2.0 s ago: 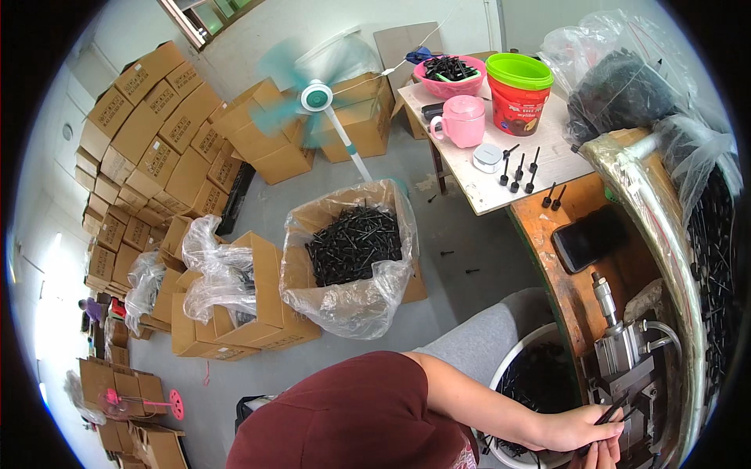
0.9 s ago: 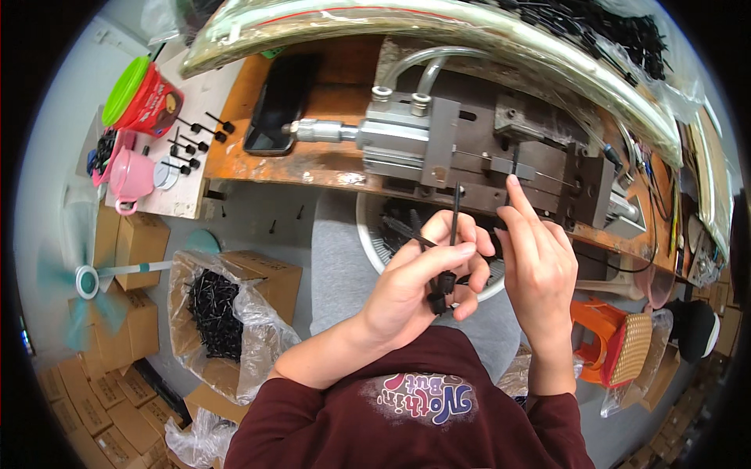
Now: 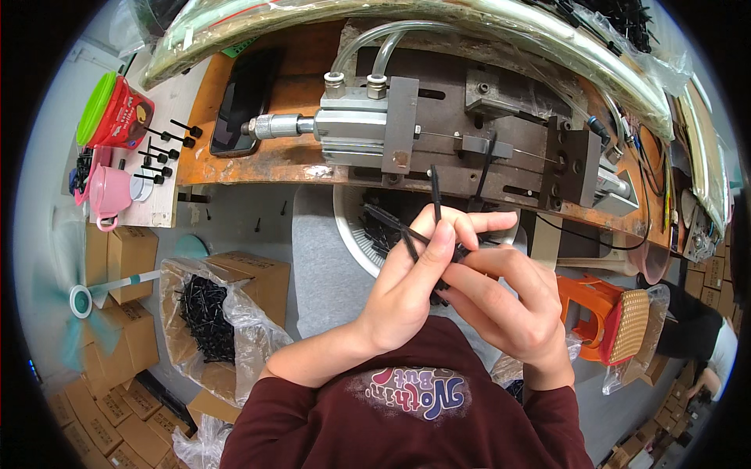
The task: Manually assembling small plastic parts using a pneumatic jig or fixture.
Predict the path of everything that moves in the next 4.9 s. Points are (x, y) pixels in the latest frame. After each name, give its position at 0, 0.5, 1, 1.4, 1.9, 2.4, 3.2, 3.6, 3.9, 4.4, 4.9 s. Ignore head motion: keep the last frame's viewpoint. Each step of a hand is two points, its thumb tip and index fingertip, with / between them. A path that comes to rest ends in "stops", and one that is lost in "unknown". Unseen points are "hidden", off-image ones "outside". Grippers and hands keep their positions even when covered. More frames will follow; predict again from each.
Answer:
bunch of black plastic wands: (429, 234) (391, 211) (433, 219) (388, 245) (372, 232) (461, 181) (484, 193) hidden hidden hidden hidden
left hand: (445, 222)/(477, 241) (406, 196)/(442, 203) (457, 209)/(503, 190) (427, 215)/(440, 182) (430, 227)/(448, 191) (439, 240)/(440, 153) (497, 273)/(491, 252) (516, 286)/(518, 259) (511, 267)/(507, 232) (497, 305)/(503, 266) (506, 339)/(516, 303)
right hand: (463, 297)/(457, 271) (493, 213)/(493, 195) (459, 293)/(452, 258) (480, 222)/(488, 200) (477, 214)/(486, 194) (489, 218)/(487, 192) (576, 15)/(582, 5) unknown

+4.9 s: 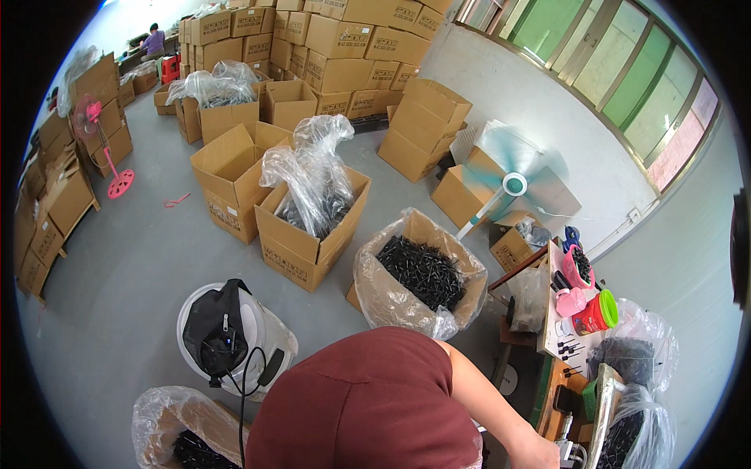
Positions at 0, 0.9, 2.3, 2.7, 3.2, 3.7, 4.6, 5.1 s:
right hand: (582, 452)/(590, 445) outside outside outside outside outside outside outside

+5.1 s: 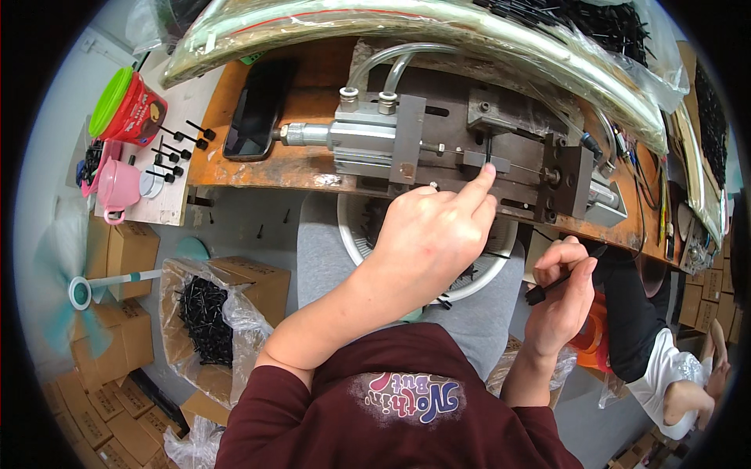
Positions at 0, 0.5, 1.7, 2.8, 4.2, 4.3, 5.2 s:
bunch of black plastic wands: hidden hidden hidden hidden (532, 214) (530, 226) (560, 255)
left hand: (483, 234)/(488, 207) (474, 247)/(481, 224) (355, 215)/(338, 181) (389, 276)/(398, 243) (489, 243)/(511, 210) (487, 250)/(504, 221) (474, 227)/(481, 205)
right hand: (596, 261)/(548, 260) (535, 245)/(515, 231) (421, 260)/(421, 210) (549, 77)/(552, 52) (503, 227)/(497, 243) (503, 239)/(498, 253) (532, 238)/(540, 259)

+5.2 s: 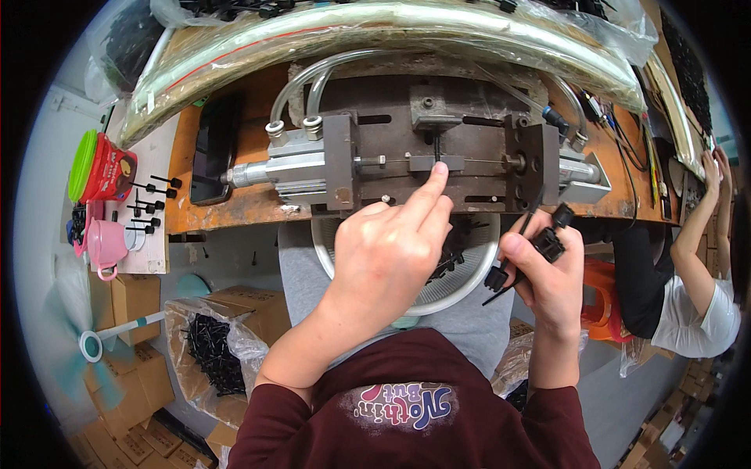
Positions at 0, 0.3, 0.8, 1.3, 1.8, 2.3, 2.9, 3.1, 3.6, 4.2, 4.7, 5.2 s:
bunch of black plastic wands: (534, 249) (518, 250) (556, 260) (547, 273) (529, 265) (522, 260) (555, 245) (567, 240) (477, 195) (437, 164) hidden hidden
black plastic wand with cap: (438, 164) (440, 180) hidden hidden hidden hidden hidden hidden hidden hidden hidden hidden
black plastic wand with cap: hidden hidden hidden hidden hidden hidden (439, 168) (438, 165) (439, 189) hidden hidden hidden
left hand: (438, 233)/(439, 210) (470, 299)/(482, 269) (432, 242)/(445, 213) (464, 262)/(469, 229) (442, 254)/(452, 223) (462, 274)/(467, 231) (434, 241)/(444, 217) (427, 233)/(433, 209) (426, 269)/(432, 246) (426, 332)/(427, 301) (429, 339)/(427, 316) (425, 342)/(422, 320)
right hand: (499, 236)/(512, 257) (486, 238)/(495, 258) (518, 243)/(507, 227) (519, 251)/(544, 247) (521, 232)/(523, 208) (514, 241)/(519, 217) (526, 250)/(560, 208) (552, 267)/(579, 204) (471, 240)/(478, 218) (435, 234)/(443, 215) outside outside

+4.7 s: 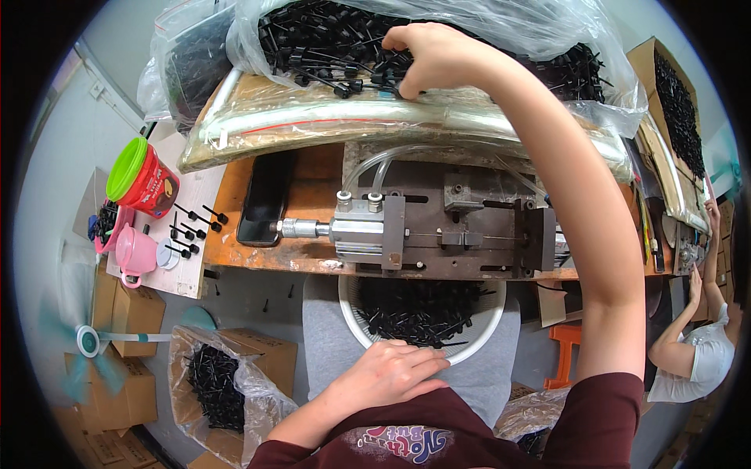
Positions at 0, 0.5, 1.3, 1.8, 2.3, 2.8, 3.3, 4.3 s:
bunch of black plastic wands: hidden (461, 76) (529, 41) (504, 253) (559, 265) (535, 292) (519, 303) (567, 315)
black plastic wand with cap: hidden hidden hidden hidden (458, 254) (461, 236) hidden hidden
left hand: (442, 384)/(441, 364) (438, 387)/(437, 367) (438, 382)/(439, 355) (469, 322)/(463, 276) (456, 309)/(460, 290) (461, 306)/(470, 276) (451, 330)/(476, 314) (458, 292)/(462, 272)
right hand: (411, 81)/(392, 42) (468, 95)/(462, 74) (511, 34)/(516, 32) (497, 234)/(492, 235) (560, 245)/(556, 244) (527, 284)/(528, 281) (501, 307)/(508, 302) (536, 303)/(555, 295)

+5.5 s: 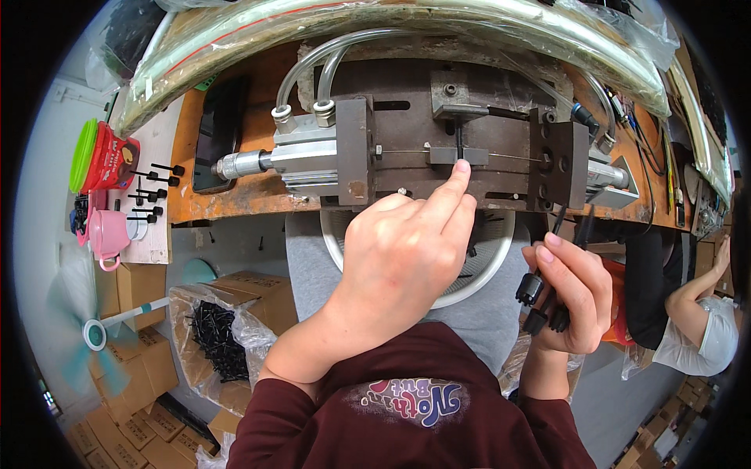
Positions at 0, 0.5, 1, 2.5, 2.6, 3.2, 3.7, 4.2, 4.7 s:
bunch of black plastic wands: (554, 287) (533, 283) (568, 291) (488, 194) (479, 186) (461, 158) hidden hidden hidden
left hand: (455, 228)/(462, 204) (485, 308)/(502, 270) (454, 232)/(457, 211) (444, 284)/(450, 261) (440, 298)/(446, 277) (446, 329)/(445, 307) (435, 328)/(447, 301) (432, 332)/(444, 296) (440, 342)/(456, 294)
right hand: (524, 259)/(541, 247) (507, 271)/(517, 253) (538, 253)/(563, 243) (483, 248)/(489, 225) (479, 249)/(483, 226) (464, 233)/(468, 190) outside outside outside

